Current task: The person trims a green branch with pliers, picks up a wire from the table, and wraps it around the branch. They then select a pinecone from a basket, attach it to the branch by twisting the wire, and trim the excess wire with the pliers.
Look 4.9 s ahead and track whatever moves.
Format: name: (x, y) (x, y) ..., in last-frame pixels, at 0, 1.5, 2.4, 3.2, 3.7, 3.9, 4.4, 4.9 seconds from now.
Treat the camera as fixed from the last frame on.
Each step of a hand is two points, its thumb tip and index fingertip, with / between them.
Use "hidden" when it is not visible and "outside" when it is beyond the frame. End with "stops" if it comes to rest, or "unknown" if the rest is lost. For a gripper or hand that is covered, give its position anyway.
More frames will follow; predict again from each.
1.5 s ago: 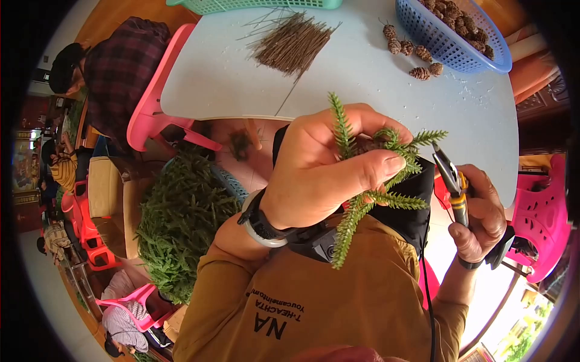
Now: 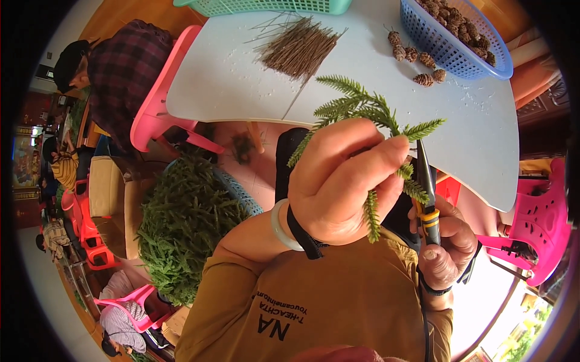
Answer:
yellow-handled needle-nose pliers: (428, 204) (428, 185) (451, 196) (437, 217) (431, 212) (431, 208) (433, 195) (443, 197)
green fir sprig with attached pinecone: (381, 131) (387, 124) (386, 166) (394, 187) (389, 182) (390, 177) (389, 163) (393, 160)
left hand: (389, 159)/(402, 141) (394, 144)/(404, 118) (395, 155)/(398, 145) (391, 182)/(403, 172) (383, 178)/(403, 173) (385, 172)/(401, 167) (391, 163)/(401, 145) (402, 165)/(405, 147)
right hand: (424, 260)/(426, 229) (416, 236)/(428, 214) (451, 234)/(456, 211) (474, 228)/(445, 237) (468, 221)/(439, 232) (465, 226)/(438, 221) (445, 238)/(444, 215) (452, 239)/(453, 214)

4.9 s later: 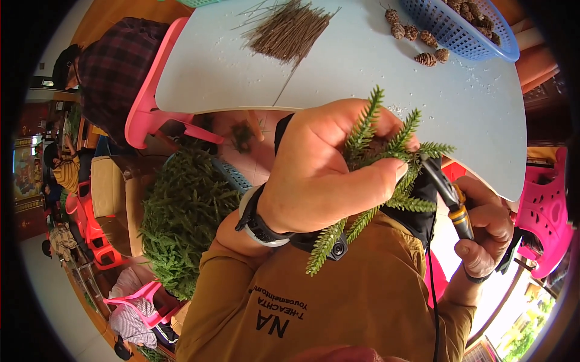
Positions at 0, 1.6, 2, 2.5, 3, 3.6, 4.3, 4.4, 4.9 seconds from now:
yellow-handled needle-nose pliers: (453, 201) (435, 190) (438, 192) (436, 186) (455, 213) (459, 260) (451, 254) (450, 253) (444, 249)
green fir sprig with attached pinecone: (388, 158) (380, 160) (390, 163) (386, 154) (407, 183) (439, 281) (417, 263) (415, 247) (402, 163)
left hand: (400, 165)/(405, 140) (389, 150)/(400, 136) (399, 156)/(407, 139) (392, 155)/(404, 133) (389, 172)/(412, 122) (396, 222)/(429, 169) (370, 205)/(404, 146) (358, 194)/(393, 137) (328, 150)/(360, 48)
right hand: (462, 255)/(464, 221) (428, 240)/(444, 210) (434, 241)/(450, 183) (426, 232)/(453, 178) (451, 266)/(467, 196) (445, 304)/(474, 234) unknown

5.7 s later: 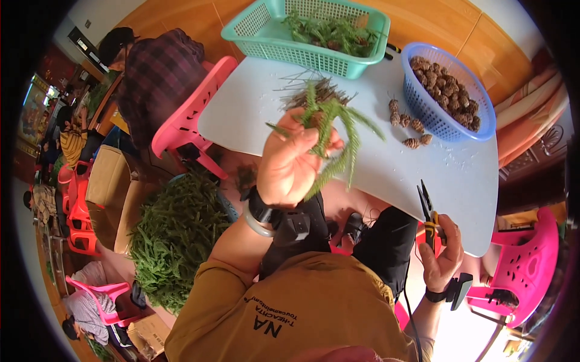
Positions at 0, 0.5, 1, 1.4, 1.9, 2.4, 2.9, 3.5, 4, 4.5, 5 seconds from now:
yellow-handled needle-nose pliers: (430, 220) (470, 213) (465, 200) (451, 193) (453, 188) (470, 186) (457, 191) (392, 253) (369, 279) (346, 319) (386, 294)
green fir sprig with attached pinecone: (328, 119) (352, 9) (379, 39) hidden hidden hidden hidden hidden hidden hidden hidden
handful of green fir sprigs: hidden hidden hidden hidden hidden hidden hidden hidden hidden (139, 298) (108, 276)
left hand: (311, 133)/(315, 109) (350, 4)/outside (386, 78)/(379, 68) (346, 150)/(342, 146) (346, 143)/(346, 134) (441, 137)/(439, 125) (433, 171)/(427, 165) (182, 236)/(173, 237) (153, 276)/(138, 276) (134, 295)/(131, 294) (98, 275)/(94, 271)
right hand: (421, 247)/(440, 219) (467, 232)/(481, 210) (465, 217)/(474, 198) (449, 211)/(460, 192) (453, 207)/(464, 188) (470, 203)/(479, 185) (457, 208)/(468, 190) (388, 263)/(403, 247) (363, 290)/(380, 274) (335, 324)/(355, 313) (381, 305)/(398, 290)

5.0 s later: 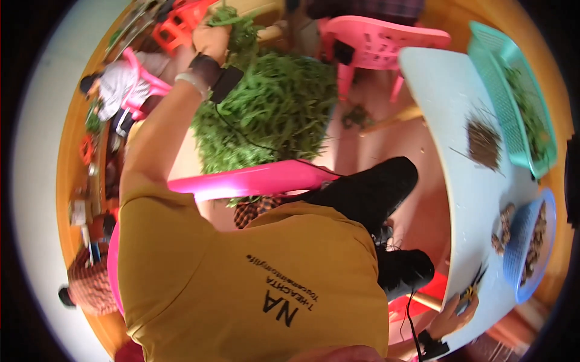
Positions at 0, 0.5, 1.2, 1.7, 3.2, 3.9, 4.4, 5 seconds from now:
yellow-handled needle-nose pliers: (470, 291) (478, 285) (478, 282) (478, 284) (480, 280) (494, 273) stops
handful of green fir sprigs: (236, 32) (489, 76) (477, 91) (474, 95) hidden (475, 97) stops
green fir sprig: hidden hidden hidden hidden hidden hidden (549, 254) (532, 252)
left hand: (229, 17)/(228, 11) (514, 76)/(523, 80) (498, 85)/(504, 81) (503, 79)/(497, 70) unknown
right hand: (461, 297)/(477, 295) (491, 290)/(507, 286) (499, 282)/(514, 277) (499, 285)/(514, 281) (502, 286)/(516, 280) (510, 279)/(520, 277) (547, 278)/(554, 251) (528, 267)/(530, 253)

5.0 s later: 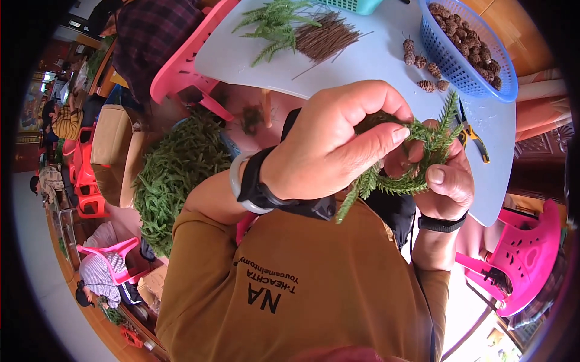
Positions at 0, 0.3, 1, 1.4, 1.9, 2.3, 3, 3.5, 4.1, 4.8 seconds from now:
green fir sprig: (415, 149) (402, 137) (398, 128) (384, 114) (351, 95) (344, 89) (409, 93) (409, 109) (392, 124) (394, 120)
small brown pinecone: (426, 86) (426, 86) (426, 86) (426, 86) (414, 78) (430, 102) (459, 145) (443, 160) (418, 169) (421, 165)
left hand: (398, 139)/(404, 123) (392, 136)/(402, 112) (386, 127)/(386, 114) (378, 107)/(374, 101) (346, 96)/(344, 81) (348, 96)/(342, 83) (403, 95)/(407, 84) (403, 104)/(402, 95) (388, 117)/(387, 116) (392, 119)/(396, 116)
right hand: (433, 179)/(418, 149) (431, 159)/(416, 134) (401, 150)/(405, 127) (430, 98)/(431, 86) (400, 73)/(405, 68) (421, 97)/(422, 85) (466, 137)/(462, 111) (447, 151)/(448, 125) (403, 164)/(413, 141) (412, 156)/(418, 134)

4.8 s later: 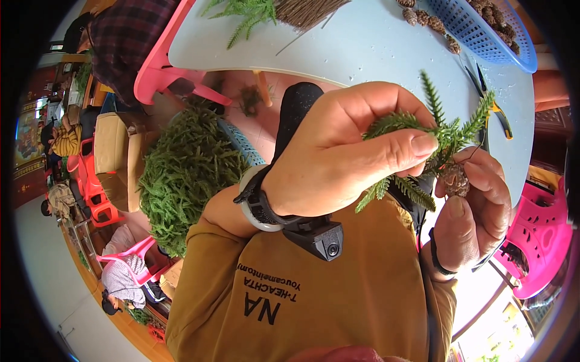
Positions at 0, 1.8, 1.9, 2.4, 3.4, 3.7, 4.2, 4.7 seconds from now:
green fir sprig: (430, 143) (423, 119) (424, 116) (444, 105) (426, 105) (412, 96) (397, 97) (389, 103)
small brown pinecone: (454, 180) (440, 167) (442, 160) (459, 154) (438, 130) (425, 121) (407, 115) (399, 135)
left hand: (430, 146)/(433, 130) (416, 136)/(415, 120) (421, 123)/(417, 111) (437, 103)/(435, 100) (416, 115)/(418, 101) (401, 103)/(400, 90) (377, 106)/(384, 92) (388, 122)/(386, 100)
right hand: (454, 204)/(469, 162) (439, 192)/(451, 158) (441, 187)/(452, 153) (457, 175)/(470, 141) (437, 154)/(447, 130) (418, 144)/(445, 122) (405, 131)/(419, 90) (389, 145)/(405, 96)

